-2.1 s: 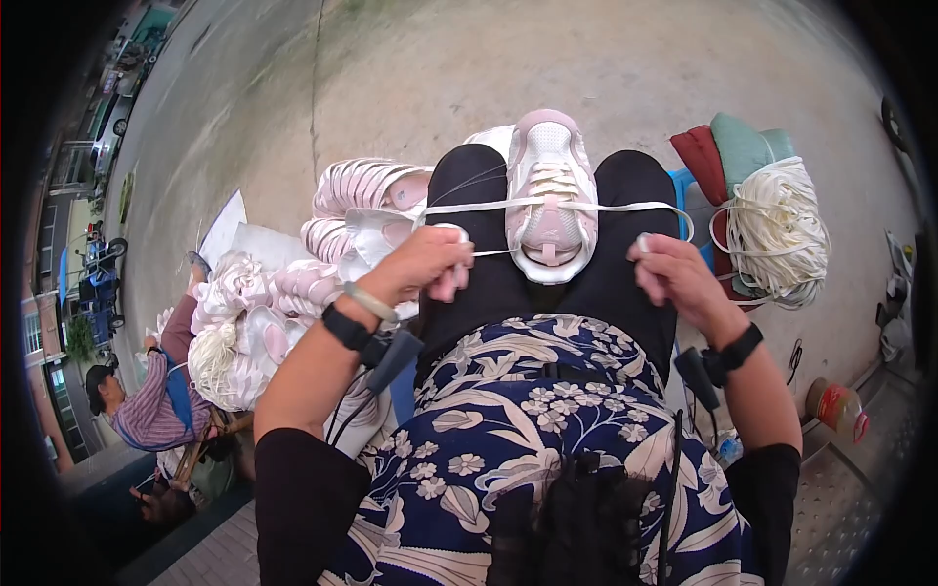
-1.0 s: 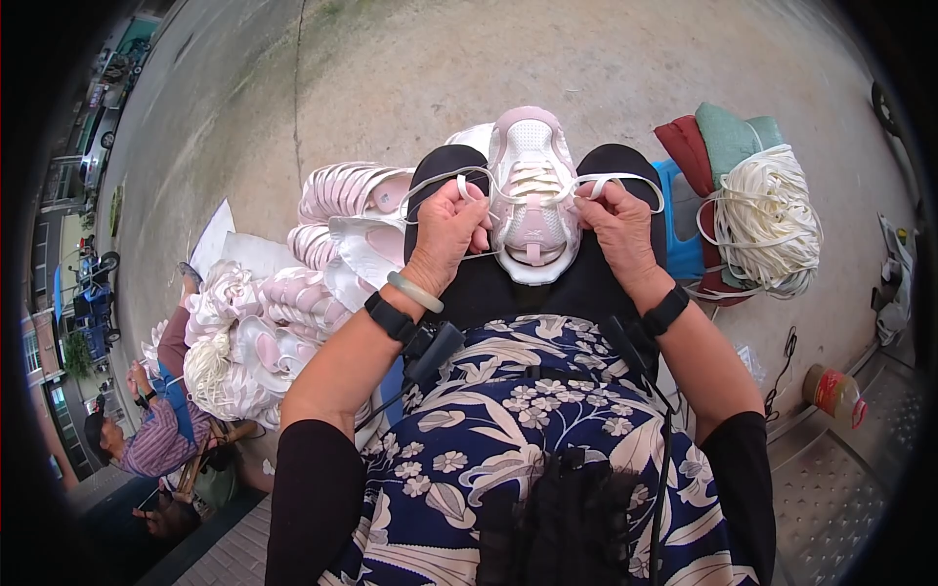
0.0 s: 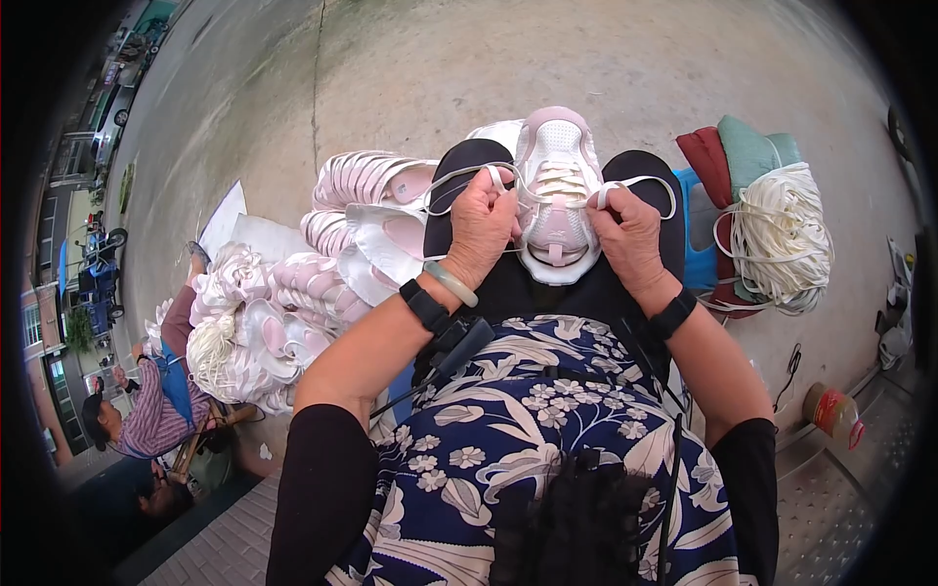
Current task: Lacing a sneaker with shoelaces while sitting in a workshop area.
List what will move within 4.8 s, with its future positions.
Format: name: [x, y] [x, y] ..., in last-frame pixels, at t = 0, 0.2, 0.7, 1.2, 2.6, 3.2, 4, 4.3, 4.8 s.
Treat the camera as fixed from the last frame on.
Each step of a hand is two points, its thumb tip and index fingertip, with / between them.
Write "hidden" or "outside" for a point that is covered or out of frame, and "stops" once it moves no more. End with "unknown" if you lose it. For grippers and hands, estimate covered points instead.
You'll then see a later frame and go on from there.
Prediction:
pink and white sneaker upper: [558, 195] [557, 195] [558, 195] [556, 195] [553, 180] [558, 165] [563, 183] stops
white shoelace: [558, 189] [557, 187] [559, 187] [560, 185] [555, 170] [562, 157] [571, 182] [562, 178] [559, 177]
left hand: [516, 192]/[515, 181] [517, 192]/[517, 182] [520, 199]/[519, 186] [522, 191]/[523, 174] [529, 215]/[523, 200] [541, 191]/[536, 187] [536, 197]/[536, 185] [507, 174]/[500, 164] [514, 145]/[522, 162]
right hand: [594, 207]/[596, 207] [590, 204]/[596, 206] [586, 226]/[609, 228] [588, 208]/[603, 217] [538, 207]/[546, 210] [543, 185]/[549, 188] [719, 295]/[722, 298] [663, 253]/[664, 239] [627, 234]/[627, 226]

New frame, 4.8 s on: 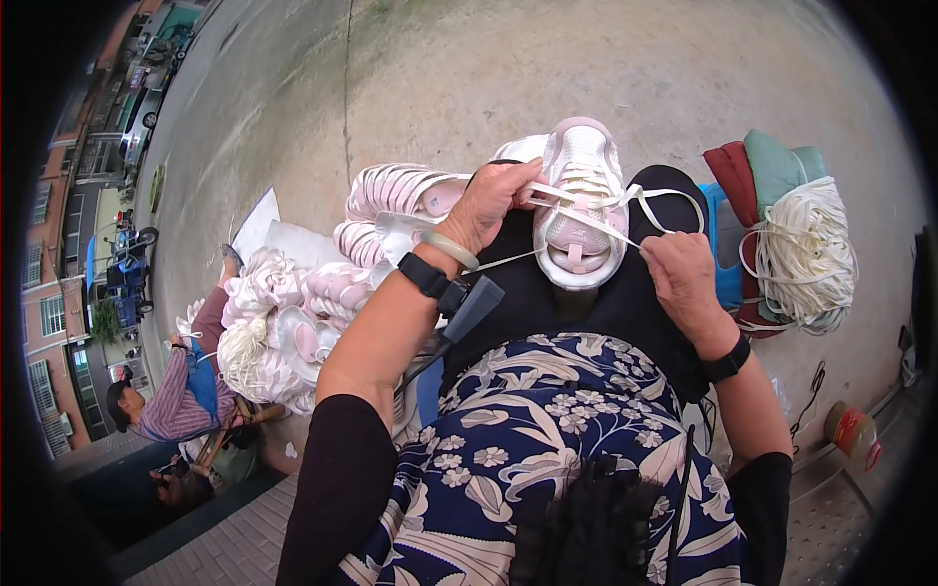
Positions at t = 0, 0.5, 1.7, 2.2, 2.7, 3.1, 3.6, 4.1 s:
white shoelace: [583, 199] [587, 201] [612, 198] [588, 205] stops
left hand: [539, 168]/[548, 184] [559, 211]/[548, 205] [596, 220]/[599, 212] [471, 219]/[471, 214] [426, 227]/[422, 213] [532, 231]/[538, 217] [453, 231]/[453, 229] [458, 232]/[448, 243]
right hand: [649, 257]/[649, 249] [690, 292]/[692, 289] [610, 240]/[614, 225] [619, 255]/[625, 229] [623, 220]/[632, 210] [641, 264]/[652, 253] [731, 267]/[732, 262] [739, 256]/[743, 265]

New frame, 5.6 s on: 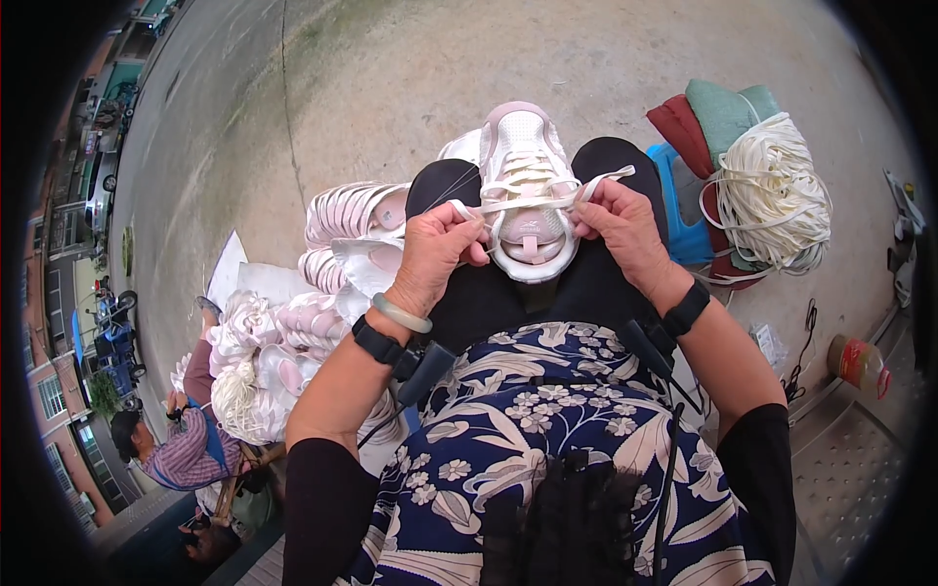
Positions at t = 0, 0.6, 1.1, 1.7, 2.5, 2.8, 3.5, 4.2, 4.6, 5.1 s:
pink and white sneaker upper: [372, 267] [372, 267] [372, 267] [372, 267] [372, 267] [372, 267] [372, 267] [392, 264] [399, 265] [367, 227]
left hand: [477, 217]/[480, 222] [487, 212]/[487, 217] [497, 209]/[496, 212] [491, 193]/[490, 207] [540, 229]/[544, 234] [551, 220]/[559, 217] [443, 278]/[443, 288] [390, 277]/[385, 304] [405, 283]/[406, 295] [327, 265]/[321, 255]
right hand: [580, 203]/[579, 209] [556, 232]/[561, 238] [520, 225]/[515, 229] [516, 224]/[516, 239] [597, 226]/[604, 240] [572, 202]/[577, 216] [583, 212]/[577, 212] [603, 197]/[593, 190] [600, 200]/[592, 193] [579, 221]/[584, 189]

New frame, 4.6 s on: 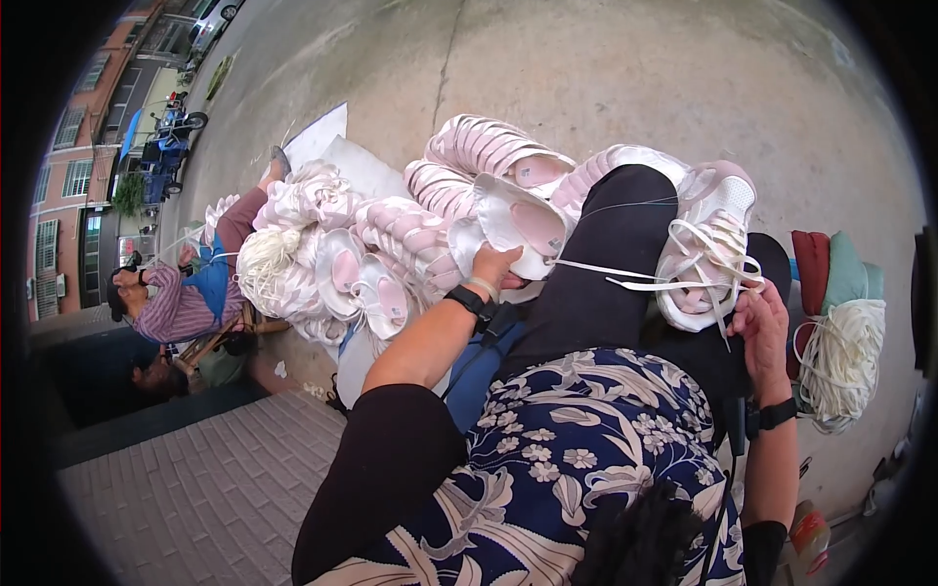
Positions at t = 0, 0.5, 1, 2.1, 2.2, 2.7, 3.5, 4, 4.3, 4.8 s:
pink and white sneaker upper: [522, 226] [529, 177] [652, 192] [690, 248] [698, 249] [713, 253] [702, 236] [701, 236] [696, 245] [700, 254]
left hand: [520, 246]/[511, 256] [470, 189]/[467, 176] [583, 181]/[585, 151] [649, 331]/[650, 303] [673, 336]/[682, 311] [692, 337]/[716, 319] [677, 201]/[657, 202] [673, 218]/[652, 220] [662, 249]/[646, 249] [656, 268]/[645, 265]
right hand: [752, 290]/[745, 279] [726, 295]/[741, 271] [719, 285]/[737, 260] [722, 287]/[731, 264] [736, 287]/[739, 266] [729, 298]/[747, 286] [746, 222]/[747, 234] [741, 246]/[736, 256] [726, 282]/[723, 295] [731, 306]/[730, 310]

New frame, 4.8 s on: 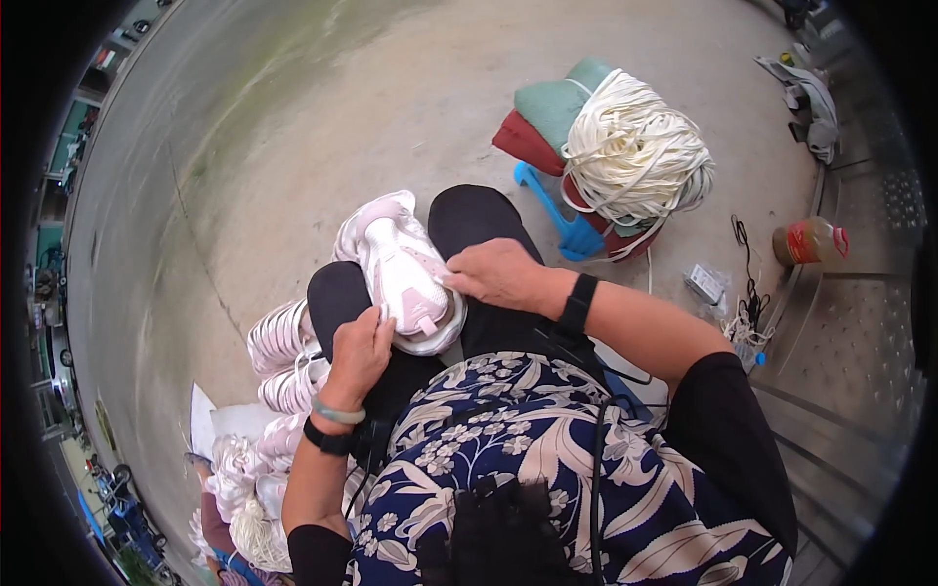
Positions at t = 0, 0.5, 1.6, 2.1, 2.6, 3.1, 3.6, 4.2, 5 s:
white shoelace: hidden hidden [588, 227] [526, 208] [451, 217] [430, 256] [404, 271] [400, 277] [405, 251]
left hand: [388, 323]/[382, 329] [376, 310]/[376, 303] [374, 310]/[372, 305] [400, 305]/[379, 254] [345, 324]/[358, 325] [339, 308]/[346, 316] [379, 299]/[378, 302] [401, 291]/[399, 286] [397, 260]/[387, 257]
right hand: [460, 277]/[470, 276] [589, 171]/[591, 174] [604, 232]/[603, 229] [457, 278]/[452, 268] [417, 267]/[416, 255] [489, 194]/[488, 189] [429, 245]/[437, 246] [406, 286]/[399, 279] [419, 241]/[421, 240]

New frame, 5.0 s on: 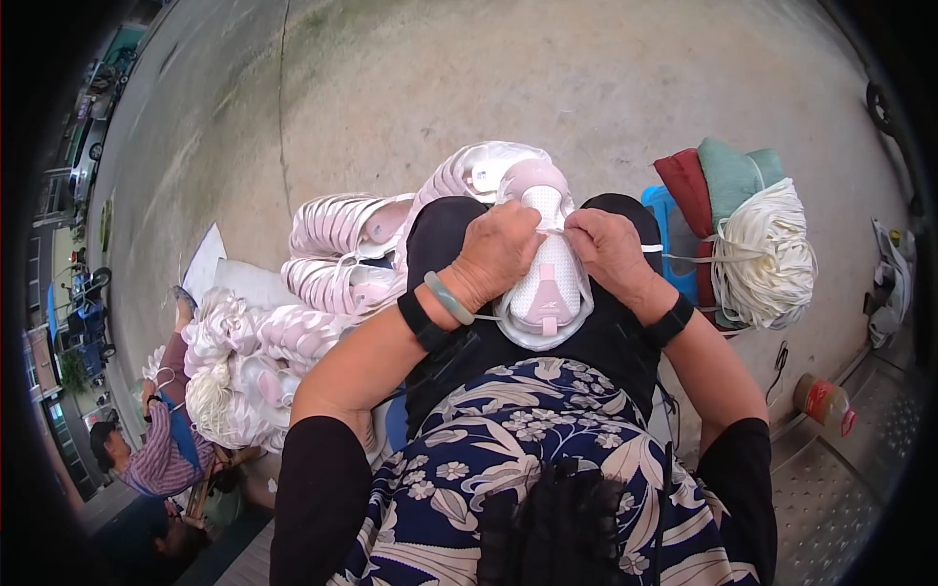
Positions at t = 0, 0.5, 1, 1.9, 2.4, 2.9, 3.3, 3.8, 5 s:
left hand: [540, 236]/[530, 227] [539, 234]/[533, 225] [538, 232]/[530, 225] [538, 235]/[532, 224] [532, 255]/[522, 240] [523, 264]/[519, 252] [531, 244]/[532, 232] [537, 233]/[526, 231] [478, 235]/[477, 235]
right hand: [572, 231]/[572, 230] [572, 234]/[574, 234] [572, 232]/[574, 234] [566, 231]/[565, 234] [555, 226]/[558, 225] [557, 243]/[558, 238] [555, 235]/[554, 233] [553, 235]/[552, 234] [615, 252]/[619, 247]

